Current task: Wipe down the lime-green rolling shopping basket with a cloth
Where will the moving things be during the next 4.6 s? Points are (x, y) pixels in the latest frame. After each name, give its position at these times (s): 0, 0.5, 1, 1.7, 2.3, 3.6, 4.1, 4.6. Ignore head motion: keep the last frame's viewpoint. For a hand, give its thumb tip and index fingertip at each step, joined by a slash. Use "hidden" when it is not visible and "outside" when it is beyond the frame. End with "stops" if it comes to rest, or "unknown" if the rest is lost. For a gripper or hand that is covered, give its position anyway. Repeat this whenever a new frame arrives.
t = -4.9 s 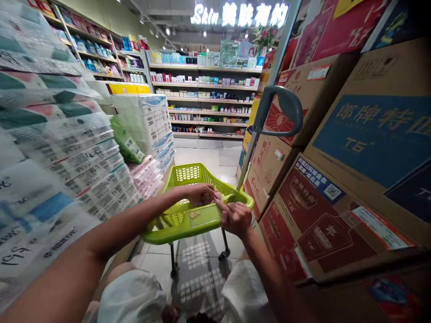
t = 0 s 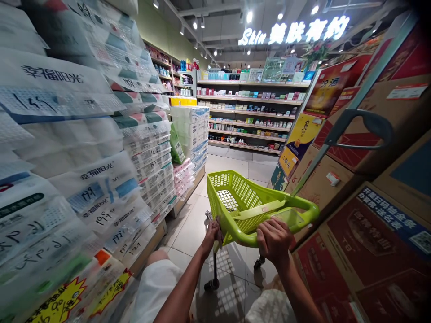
lime-green rolling shopping basket: (246, 206) (246, 206) (247, 208) (242, 211) (240, 214) (232, 211) stops
small pinkish-grey cloth: hidden (214, 223) (220, 221) (229, 218) (227, 217) (205, 212) (209, 210) (204, 211)
right hand: (259, 230)/(261, 239) (257, 231)/(258, 240) (260, 229)/(263, 239) (278, 235)/(269, 232) (266, 233)/(273, 244) (264, 238)/(268, 237) stops

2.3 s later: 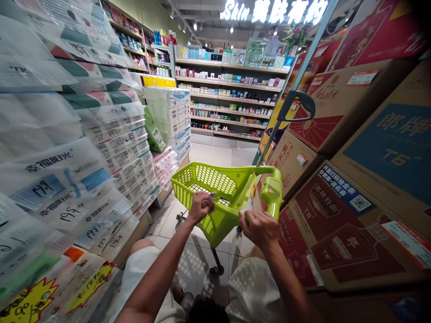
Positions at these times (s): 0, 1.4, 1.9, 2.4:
small pinkish-grey cloth: (208, 202) (186, 200) (190, 197) (186, 198)
left hand: (211, 202)/(213, 198) (189, 200)/(186, 197) (193, 197)/(189, 196) (189, 202)/(184, 199)

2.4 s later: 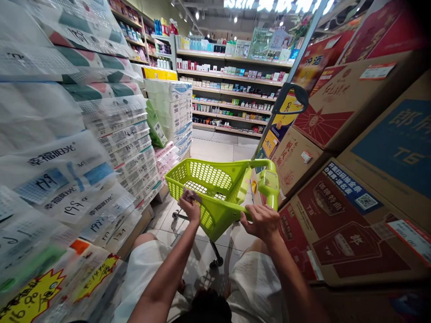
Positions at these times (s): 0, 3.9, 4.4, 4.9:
small pinkish-grey cloth: (189, 194) hidden hidden (157, 202)
right hand: (243, 211)/(248, 212) (239, 204)/(244, 201) (218, 203)/(228, 205) (232, 202)/(241, 205)

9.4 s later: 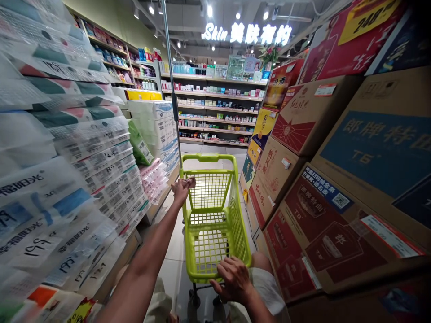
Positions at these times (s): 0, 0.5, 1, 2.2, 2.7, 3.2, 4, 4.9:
lime-green rolling shopping basket: (212, 220) (215, 219) (211, 214) (207, 213) (205, 211) (205, 210) (204, 206) (203, 210)
small pinkish-grey cloth: (189, 182) (187, 195) hidden (178, 216) hidden hidden (196, 244) (184, 217)
left hand: (189, 185)/(187, 183) (184, 199)/(178, 198) unknown
right hand: (213, 279)/(220, 278) (230, 266)/(236, 272) (235, 251)/(238, 260) (230, 247)/(231, 256) (229, 245)/(230, 255) (229, 241)/(230, 252) (231, 238)/(232, 249) (237, 232)/(241, 244)

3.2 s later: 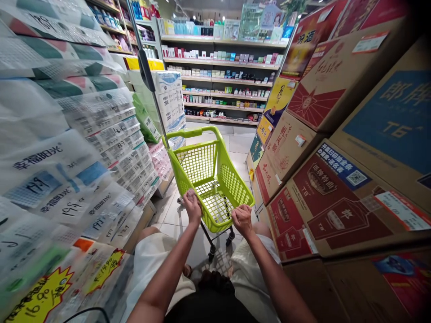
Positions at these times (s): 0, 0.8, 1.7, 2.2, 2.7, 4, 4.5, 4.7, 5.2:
lime-green rolling shopping basket: (210, 183) (210, 180) (208, 183) (209, 185) (211, 182) (214, 180) (215, 179) (215, 180) (220, 177)
small pinkish-grey cloth: hidden (202, 211) (191, 189) (196, 191) (169, 162) (211, 197) (217, 200) (216, 200) (196, 175)
right hand: (232, 210)/(233, 218) (234, 208)/(235, 217) (240, 202)/(244, 212) (240, 203)/(237, 203) (220, 213)/(217, 207) (253, 211)/(240, 201) (252, 213)/(239, 214) (248, 212)/(238, 218) (235, 202)/(230, 199)

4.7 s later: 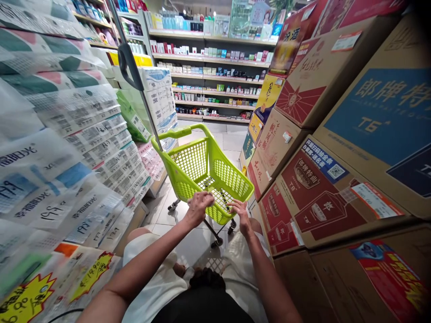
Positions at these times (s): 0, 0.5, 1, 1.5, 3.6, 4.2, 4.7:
lime-green rolling shopping basket: (205, 179) (210, 177) (211, 177) (207, 178) (212, 179) (216, 183) (217, 184)
small pinkish-grey cloth: (207, 199) (187, 175) (191, 182) (195, 189) hidden (168, 181) (175, 192)
left hand: (199, 204)/(211, 197) (186, 184)/(195, 175) unknown
right hand: (238, 210)/(228, 216) (225, 201)/(220, 198) (225, 201)/(220, 199) (231, 196)/(220, 195) (222, 190)/(223, 192) (227, 191)/(227, 194) (224, 192)/(222, 190)

